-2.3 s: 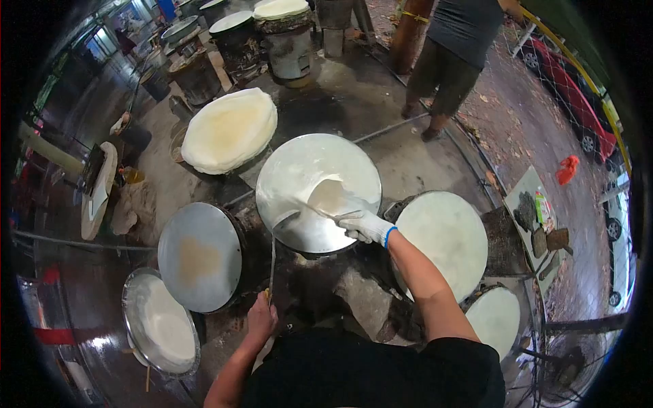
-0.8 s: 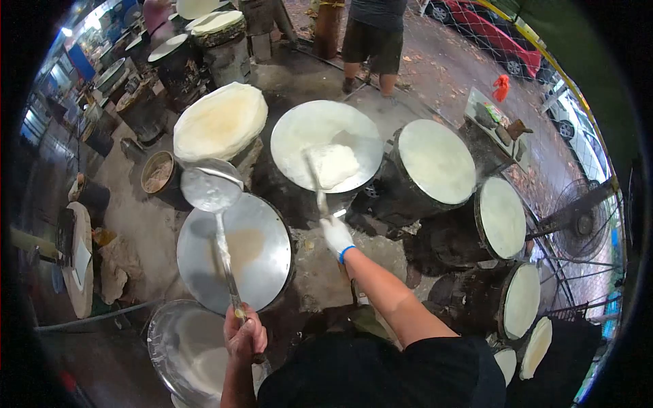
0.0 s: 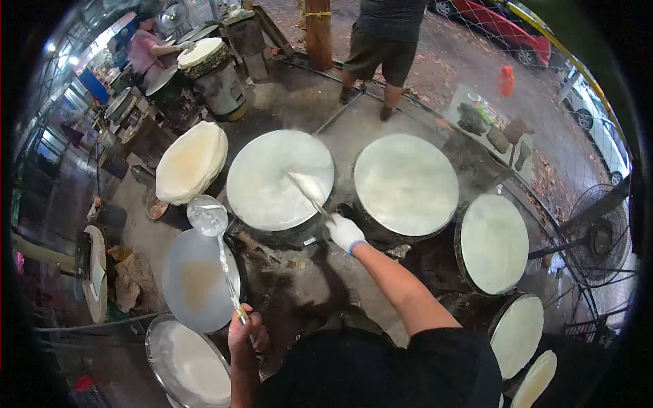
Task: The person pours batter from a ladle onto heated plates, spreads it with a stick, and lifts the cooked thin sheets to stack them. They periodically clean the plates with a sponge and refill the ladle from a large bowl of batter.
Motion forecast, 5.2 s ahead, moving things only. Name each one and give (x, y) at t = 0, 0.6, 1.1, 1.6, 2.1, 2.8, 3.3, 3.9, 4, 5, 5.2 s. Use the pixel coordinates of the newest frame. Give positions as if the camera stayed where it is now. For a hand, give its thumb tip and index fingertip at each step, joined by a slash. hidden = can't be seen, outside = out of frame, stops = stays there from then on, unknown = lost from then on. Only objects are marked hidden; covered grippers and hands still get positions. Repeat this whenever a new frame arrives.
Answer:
long metal ladle: (221, 250) (238, 240) (250, 255) (262, 255) (251, 219) (218, 222) (174, 295) (184, 272) (181, 271) (158, 283) (156, 289)
long flat wooden spreading stick: (318, 207) (313, 181) (327, 194) (304, 186) (318, 214) (292, 204) (281, 232) (216, 268) (215, 270) (190, 277) (201, 270)
left hand: (245, 322)/(248, 308) (246, 300)/(248, 292) (251, 297)/(255, 292) (265, 289)/(267, 286) (270, 247)/(264, 246) (217, 260)/(215, 271) (197, 326)/(198, 323) (197, 303)/(190, 295) (190, 302)/(185, 294) (165, 316)/(156, 298) (162, 323)/(153, 307)
right hand: (328, 221)/(332, 220) (319, 194)/(324, 188) (328, 210)/(329, 203) (317, 197)/(316, 195) (324, 225)/(320, 228) (304, 218)/(306, 213) (298, 243)/(294, 236) (233, 292)/(237, 280) (228, 292)/(233, 280) (195, 289)/(200, 281) (207, 285)/(212, 278)

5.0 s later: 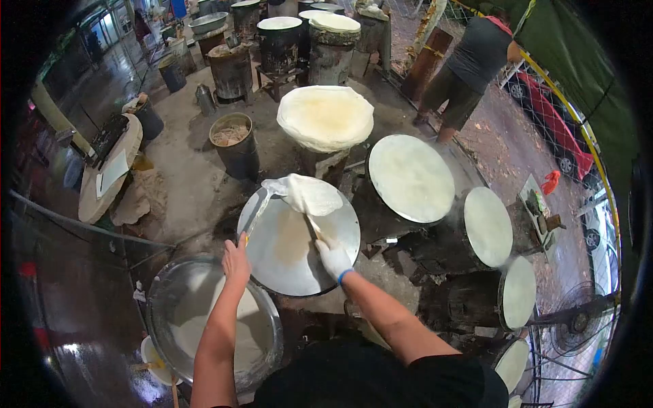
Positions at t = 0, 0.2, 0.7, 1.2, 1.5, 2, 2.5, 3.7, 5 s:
long metal ladle: (255, 216) (247, 222) (239, 249) (214, 272) (215, 309) (242, 354) (267, 362) (229, 400) (322, 346)
long flat wooden spreading stick: (314, 226) (326, 225) (296, 228) (301, 210) (305, 218) (312, 213) (334, 243) (317, 305) (378, 282)
left hand: (241, 259)/(240, 233) (231, 267)/(230, 242) (226, 301)/(224, 278) (245, 314)/(238, 306) (257, 334)/(250, 328) (281, 366)/(278, 363) (302, 374)/(298, 370) outside (344, 376)/(343, 370)
right hand: (320, 243)/(322, 236) (331, 243)/(332, 238) (316, 238)/(312, 235) (322, 221)/(317, 217) (319, 223)/(313, 221) (314, 214)/(309, 218) (346, 241)/(339, 244) (314, 320)/(316, 314) (392, 287)/(386, 282)

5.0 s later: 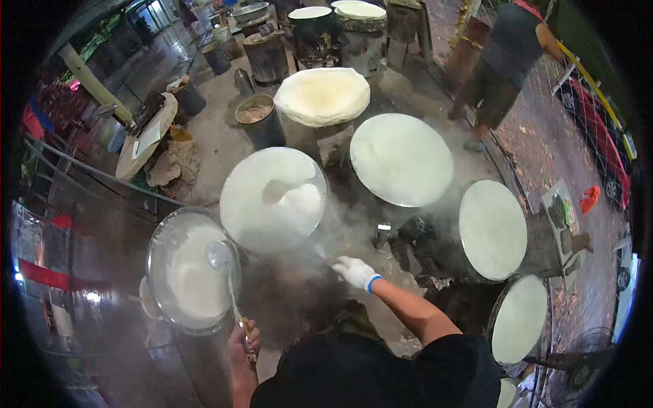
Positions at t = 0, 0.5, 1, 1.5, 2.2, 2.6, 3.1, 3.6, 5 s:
long metal ladle: (231, 289) (230, 283) (248, 277) (240, 265) (216, 250) (199, 281) (154, 269) (154, 257) (164, 250)
long flat wooden spreading stick: (324, 255) (319, 210) (296, 206) (288, 206) (302, 214) (261, 234) (154, 245) (150, 240) (164, 223)
yellow plastic scraper: hidden hidden hidden hidden hidden (145, 295) (145, 295) (156, 291) (140, 317)
left hand: (241, 326)/(244, 321) (238, 319)/(239, 311) (251, 311)/(255, 307) (253, 292)/(251, 296) (236, 282)/(235, 287) (216, 295)/(216, 298) (151, 287)/(157, 288) (155, 294)/(151, 283) (141, 322)/(139, 328)
right hand: (336, 263)/(336, 259) (315, 232)/(319, 221) (309, 218)/(308, 212) (301, 216)/(299, 214) (306, 232)/(304, 230) (265, 255)/(266, 254) (157, 265)/(156, 263) (152, 261)/(156, 259) (162, 251)/(165, 248)

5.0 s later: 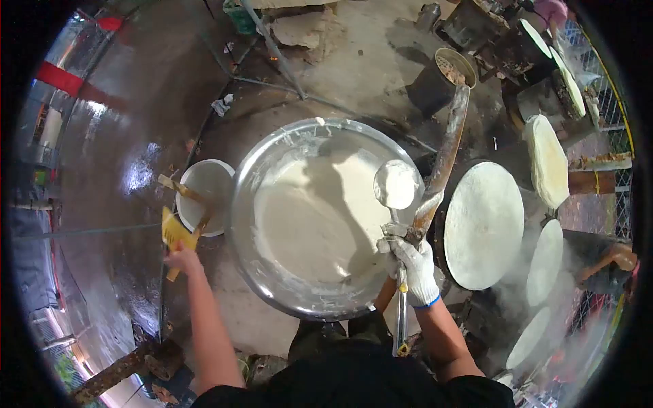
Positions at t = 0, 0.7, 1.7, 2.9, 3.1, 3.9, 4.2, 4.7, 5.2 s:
long metal ladle: (399, 240) (417, 228) (418, 246) (413, 261) (398, 267) (378, 332) (435, 396) outside outside
long flat wooden spreading stick: (432, 199) (453, 207) (450, 221) (433, 219) (413, 224) (422, 300) (474, 377) outside outside
yellow plastic scraper: (179, 233) (359, 149) (252, 250) (250, 224) (194, 239) (221, 299) hidden hidden hidden
left hand: (177, 240)/(170, 247) (339, 156)/(345, 150) (258, 230)/(257, 230) (243, 212)/(233, 203) (184, 224)/(174, 219) (352, 345)/(352, 346) (422, 404)/outside outside outside
right hand: (396, 240)/(392, 229) (416, 234)/(412, 227) (418, 246)/(413, 238) (410, 255)/(403, 244) (393, 259)/(385, 249) (381, 326)/(379, 311) (444, 389)/(447, 380) outside outside

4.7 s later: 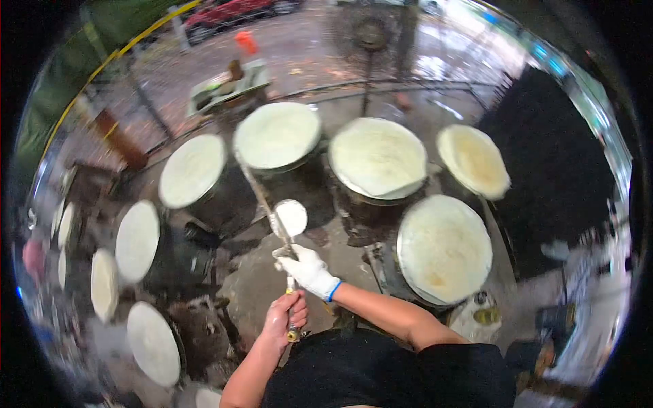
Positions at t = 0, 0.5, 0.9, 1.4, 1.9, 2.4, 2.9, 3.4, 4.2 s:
long metal ladle: (291, 260) (306, 173) (290, 145) (327, 152) (343, 164) (318, 156) (304, 154) (308, 157) (338, 163)
long flat wooden spreading stick: (278, 222) (423, 184) (419, 164) (479, 277) (472, 291) (466, 303) (456, 306) (514, 183) (488, 129)
thin round cooked sheet: (377, 157) (377, 157) (377, 156) (446, 234) (444, 246) (446, 249) (445, 248) (459, 176) (508, 107)
thin round cooked sheet: (444, 250) (444, 250) (444, 250) (444, 250) hidden hidden hidden (458, 176) (505, 113)
left hand: (296, 291)/(298, 297) (292, 200)/(285, 206) (273, 169)/(271, 171) (303, 168)/(295, 172) (329, 184)/(318, 184) (309, 180)/(297, 181) (297, 177)/(287, 179) (302, 180)/(294, 181) (328, 186)/(326, 190)
right hand: (283, 259)/(279, 255) (413, 184)/(410, 191) (407, 166)/(408, 171) (460, 276)/(459, 277) (457, 299)/(455, 303) (452, 293)/(444, 304) (459, 290)/(458, 290) (494, 186)/(501, 187) (500, 136)/(502, 135)

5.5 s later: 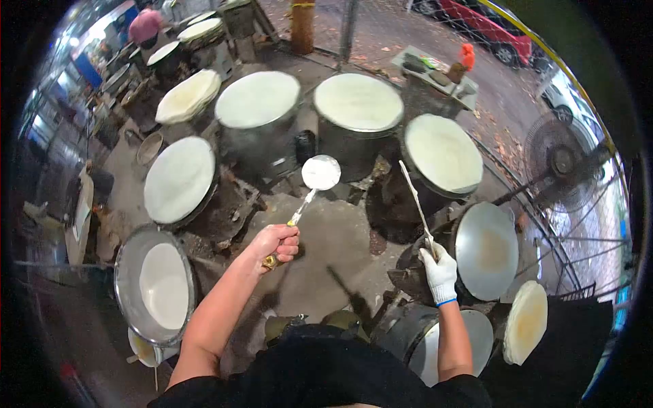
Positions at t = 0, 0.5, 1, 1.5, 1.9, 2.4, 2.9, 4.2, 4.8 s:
long metal ladle: (305, 204) (144, 283) (168, 334) (117, 302) (155, 300) (62, 272) (67, 277) (465, 382) (459, 377)
long flat wooden spreading stick: (425, 230) (181, 244) (172, 303) (127, 275) (151, 272) (76, 262) (76, 248) (411, 405) (423, 402)
left hand: (297, 229)/(291, 235) (152, 305)/(155, 308) (177, 345)/(177, 346) (128, 313)/(129, 318) (164, 305)/(165, 309) (69, 278)/(71, 289) (73, 286)/(74, 292) (444, 386)/(439, 386) (440, 371)/(444, 367)
right hand: (425, 254)/(431, 244) (192, 263)/(192, 251) (173, 297)/(179, 296) (132, 275)/(136, 272) (155, 274)/(160, 276) (77, 262)/(79, 264) (79, 251)/(83, 247) outside (414, 403)/(417, 404)

